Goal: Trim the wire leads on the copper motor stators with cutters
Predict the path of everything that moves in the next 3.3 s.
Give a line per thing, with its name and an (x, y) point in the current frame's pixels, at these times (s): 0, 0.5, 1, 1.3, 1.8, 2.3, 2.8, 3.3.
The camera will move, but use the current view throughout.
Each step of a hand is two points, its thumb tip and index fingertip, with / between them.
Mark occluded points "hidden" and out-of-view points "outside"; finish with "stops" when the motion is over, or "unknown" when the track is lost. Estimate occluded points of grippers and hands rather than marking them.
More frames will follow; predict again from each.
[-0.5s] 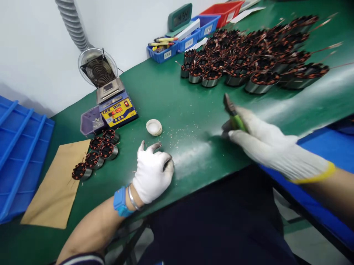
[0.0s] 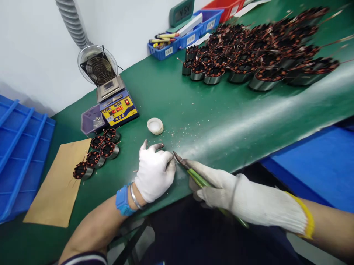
green-handled cutters: (196, 177) (197, 177) (197, 174) (194, 172) (198, 167) (200, 178) (196, 180) (199, 171)
copper-wound motor stator: hidden (165, 161) (169, 170) (169, 170) (169, 179) (166, 168) (168, 165) (158, 159)
left hand: (171, 159)/(172, 162) (171, 159)/(173, 163) (173, 170)/(175, 175) (173, 169)/(174, 175) (176, 182)/(175, 186) (173, 162)/(172, 161) (172, 159)/(172, 165) (159, 157)/(159, 152)
right hand: (197, 192)/(179, 165) (196, 191)/(179, 162) (193, 186)/(178, 170) (187, 184)/(173, 159) (188, 178)/(179, 160) (195, 194)/(180, 173) (190, 193)/(177, 168) (191, 184)/(179, 167)

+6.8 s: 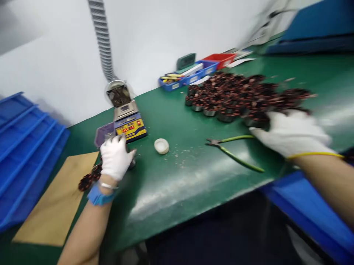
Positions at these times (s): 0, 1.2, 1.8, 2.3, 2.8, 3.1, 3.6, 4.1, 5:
copper-wound motor stator: (260, 121) (179, 193) (177, 190) (191, 197) (178, 182) (185, 186) (183, 185) (184, 187) (186, 191)
left hand: (135, 147)/(128, 140) (167, 166)/(170, 147) (184, 197)/(180, 182) (192, 193)/(187, 171) (178, 178)/(178, 182) (184, 182)/(184, 176) (183, 180)/(185, 185) (184, 183)/(184, 190) (186, 185)/(186, 192)
right hand: (256, 122)/(272, 117) (203, 213)/(190, 185) (193, 188)/(185, 176) (197, 203)/(189, 185) (186, 179)/(182, 176) (186, 179)/(185, 176) (189, 181)/(188, 181) (192, 180)/(190, 183) (193, 183)/(194, 188)

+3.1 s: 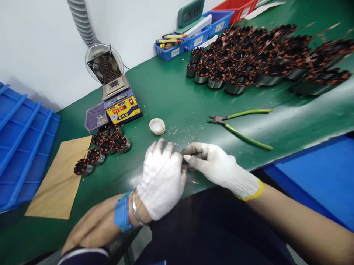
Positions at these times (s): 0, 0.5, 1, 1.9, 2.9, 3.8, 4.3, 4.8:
left hand: (181, 163)/(180, 157) (179, 161)/(181, 165) (180, 164)/(181, 170) (182, 165)/(182, 172) (183, 167)/(184, 173) stops
right hand: (182, 160)/(181, 157) (186, 162)/(184, 161) (189, 161)/(187, 164) (190, 164)/(190, 167) unknown

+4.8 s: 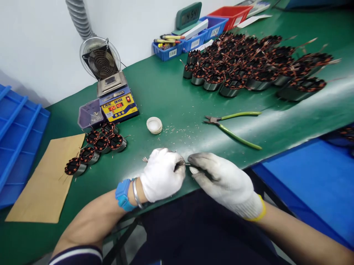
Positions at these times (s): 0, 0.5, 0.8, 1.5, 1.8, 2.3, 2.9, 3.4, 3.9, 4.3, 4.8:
copper-wound motor stator: (177, 167) (177, 168) (178, 169) (178, 169) (178, 169) (178, 169) (172, 156) hidden hidden hidden hidden
left hand: (180, 164)/(181, 169) (180, 165)/(180, 170) (180, 166)/(180, 171) (180, 165)/(182, 171) (181, 166)/(181, 172) (180, 166)/(181, 171) (171, 155)/(175, 148) (176, 167)/(174, 171) (183, 162)/(186, 165) (185, 163)/(185, 166) (184, 164)/(182, 167)
right hand: (193, 167)/(186, 162) (190, 166)/(184, 163) (187, 166)/(191, 174) (192, 168)/(186, 164) (188, 166)/(188, 173) (191, 166)/(188, 169) (209, 154)/(209, 157) (184, 177)/(184, 171) (191, 165)/(187, 166) (195, 166)/(192, 165) (194, 166)/(191, 165)

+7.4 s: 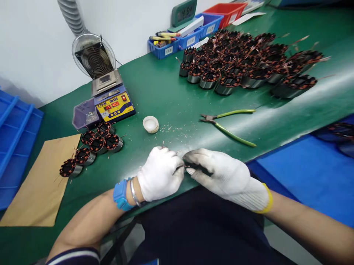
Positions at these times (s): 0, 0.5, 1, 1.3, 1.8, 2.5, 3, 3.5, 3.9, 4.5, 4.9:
copper-wound motor stator: hidden hidden hidden hidden hidden (164, 174) (166, 165) (159, 162) (164, 160) (166, 164) (166, 164)
left hand: (181, 165)/(179, 171) (181, 168)/(180, 173) (181, 168)/(179, 173) (181, 169)/(178, 174) (182, 170)/(179, 176) (167, 175)/(172, 175) (153, 162)/(155, 155) (164, 168)/(163, 158) (166, 155)/(169, 156) (170, 158)/(172, 161) (170, 157)/(172, 162)
right hand: (189, 166)/(183, 163) (192, 169)/(185, 165) (194, 168)/(183, 166) (188, 167)/(189, 174) (190, 169)/(189, 174) (198, 151)/(200, 154) (197, 151)/(196, 154) (180, 163)/(177, 158) (171, 155)/(172, 154) (175, 158)/(176, 156) (186, 162)/(181, 159)

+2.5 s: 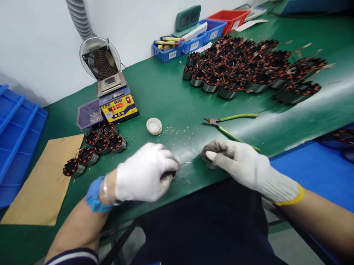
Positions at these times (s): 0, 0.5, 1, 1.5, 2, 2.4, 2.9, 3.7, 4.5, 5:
copper-wound motor stator: (168, 175) (170, 166) (163, 164) (168, 162) (170, 166) stops
left hand: (171, 177)/(175, 177) (157, 163)/(159, 157) (168, 170)/(166, 160) (169, 157)/(172, 158) (174, 160)/(175, 163) (174, 159)/(175, 164) (175, 160)/(176, 165) (176, 160)/(177, 165) (177, 163)/(178, 168) (174, 162)/(175, 168)
right hand: (202, 154)/(204, 157) (201, 154)/(200, 156) (184, 165)/(180, 161) (175, 157)/(175, 156) (179, 160)/(180, 158) (190, 165)/(184, 161) (181, 157)/(184, 166) (184, 162)/(182, 159) (183, 161)/(187, 169) (200, 152)/(202, 155)

